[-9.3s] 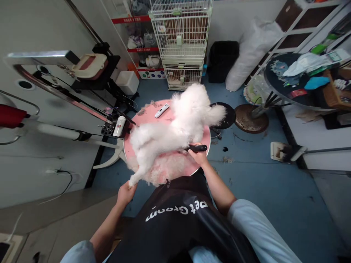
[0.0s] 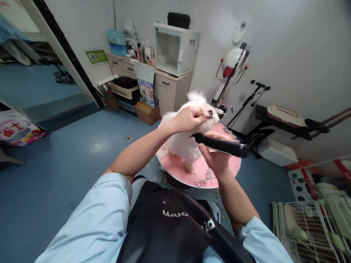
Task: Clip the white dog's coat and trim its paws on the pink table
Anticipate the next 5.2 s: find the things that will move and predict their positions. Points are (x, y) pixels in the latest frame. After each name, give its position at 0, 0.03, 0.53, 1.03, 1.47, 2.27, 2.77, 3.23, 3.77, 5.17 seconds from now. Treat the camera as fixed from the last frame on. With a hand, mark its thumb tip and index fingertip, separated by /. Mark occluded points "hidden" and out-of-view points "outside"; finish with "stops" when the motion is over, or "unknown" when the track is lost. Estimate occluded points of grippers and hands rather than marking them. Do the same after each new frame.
black electric hair clipper: (220, 145) (223, 143) (207, 137) (199, 144) (192, 144) (200, 151) (189, 159) (184, 167) (193, 166) (197, 161)
fluffy white dog: (186, 136) (186, 136) (184, 137) (184, 135) (185, 133) (191, 137) (194, 141) (200, 147) (201, 147) (194, 145)
left hand: (205, 118)/(195, 123) (205, 117)/(196, 123) (217, 118)/(204, 124) (220, 120)/(216, 128) (221, 121)/(218, 128) (225, 121)/(207, 127) (223, 124)/(202, 131) (221, 126)/(202, 134) (215, 127)/(199, 137) (206, 123)/(192, 134)
right hand: (196, 143)/(203, 138) (197, 141)/(205, 136) (191, 142)/(198, 140) (187, 141)/(195, 135) (183, 145)/(189, 140) (192, 156)/(193, 146) (186, 160)/(187, 152) (185, 165)/(182, 157) (188, 167)/(188, 160) (192, 162)/(193, 155)

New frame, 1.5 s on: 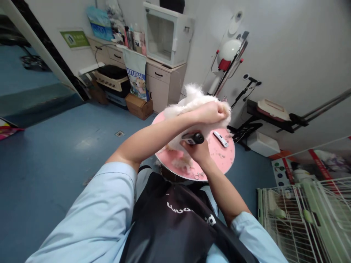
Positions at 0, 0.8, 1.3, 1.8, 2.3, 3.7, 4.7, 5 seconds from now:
black electric hair clipper: (194, 139) (202, 147) (190, 154) (185, 163) (194, 161) (198, 157) (227, 157) (213, 150)
fluffy white dog: (186, 128) (195, 132) (199, 137) (205, 142) (205, 142) (198, 141) (204, 142) (207, 141)
left hand: (225, 116)/(221, 123) (230, 115)/(212, 122) (229, 118)/(207, 126) (227, 121)/(207, 129) (221, 122)/(203, 132) (212, 117)/(197, 129) (210, 123)/(196, 134) (209, 123)/(197, 137)
right hand: (185, 141)/(191, 135) (193, 151)/(195, 142) (187, 156)/(188, 148) (186, 160)/(182, 153) (189, 163)/(189, 156) (193, 157)/(194, 151) (206, 157)/(209, 149) (208, 153)/(206, 146)

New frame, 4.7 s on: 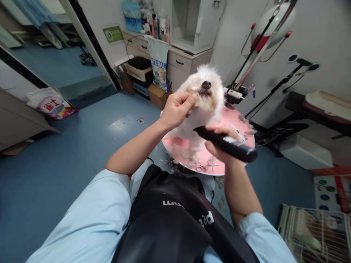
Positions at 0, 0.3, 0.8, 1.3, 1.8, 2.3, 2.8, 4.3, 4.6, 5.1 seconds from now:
black electric hair clipper: (226, 144) (213, 137) (206, 131) (205, 144) (202, 157) (189, 149) (194, 145) (185, 146) (195, 146) (186, 150)
fluffy white dog: (194, 119) (199, 119) (204, 109) (197, 120) (198, 120) (198, 115) (196, 113) (192, 95) stops
left hand: (199, 94)/(188, 112) (198, 95)/(188, 114) (197, 91)/(190, 111) (196, 92)/(189, 110) (206, 91)/(194, 109) (219, 96)/(197, 108) (227, 96)/(205, 102) (236, 101)/(222, 111) (235, 95)/(215, 105) (229, 92)/(211, 101)
right hand: (201, 142)/(204, 133) (207, 139)/(204, 131) (204, 140)/(203, 135) (199, 146)/(199, 139) (190, 152)/(196, 146) (182, 147)/(188, 141) (186, 142)/(192, 134) (185, 146)/(183, 137) (187, 145)/(189, 138) (186, 149)/(184, 145)

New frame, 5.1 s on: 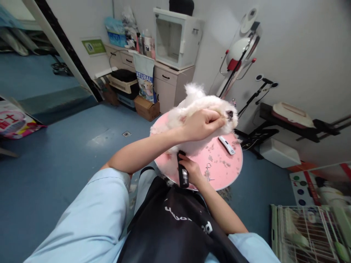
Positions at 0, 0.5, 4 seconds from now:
black electric hair clipper: (183, 170) (187, 176) (202, 157)
fluffy white dog: (189, 119) (195, 125) (200, 132)
left hand: (226, 119)/(210, 128) (225, 120)/(204, 129) (188, 145)/(186, 146)
right hand: (183, 169)/(180, 165) (186, 173)/(181, 169) (192, 161)/(191, 153)

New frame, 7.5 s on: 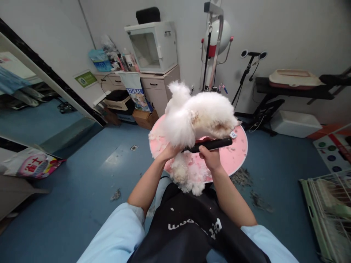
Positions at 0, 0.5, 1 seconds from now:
black electric hair clipper: (210, 145) (204, 149) (200, 153)
right hand: (196, 149)/(197, 147) (189, 155)/(192, 153) (186, 158)/(189, 156)

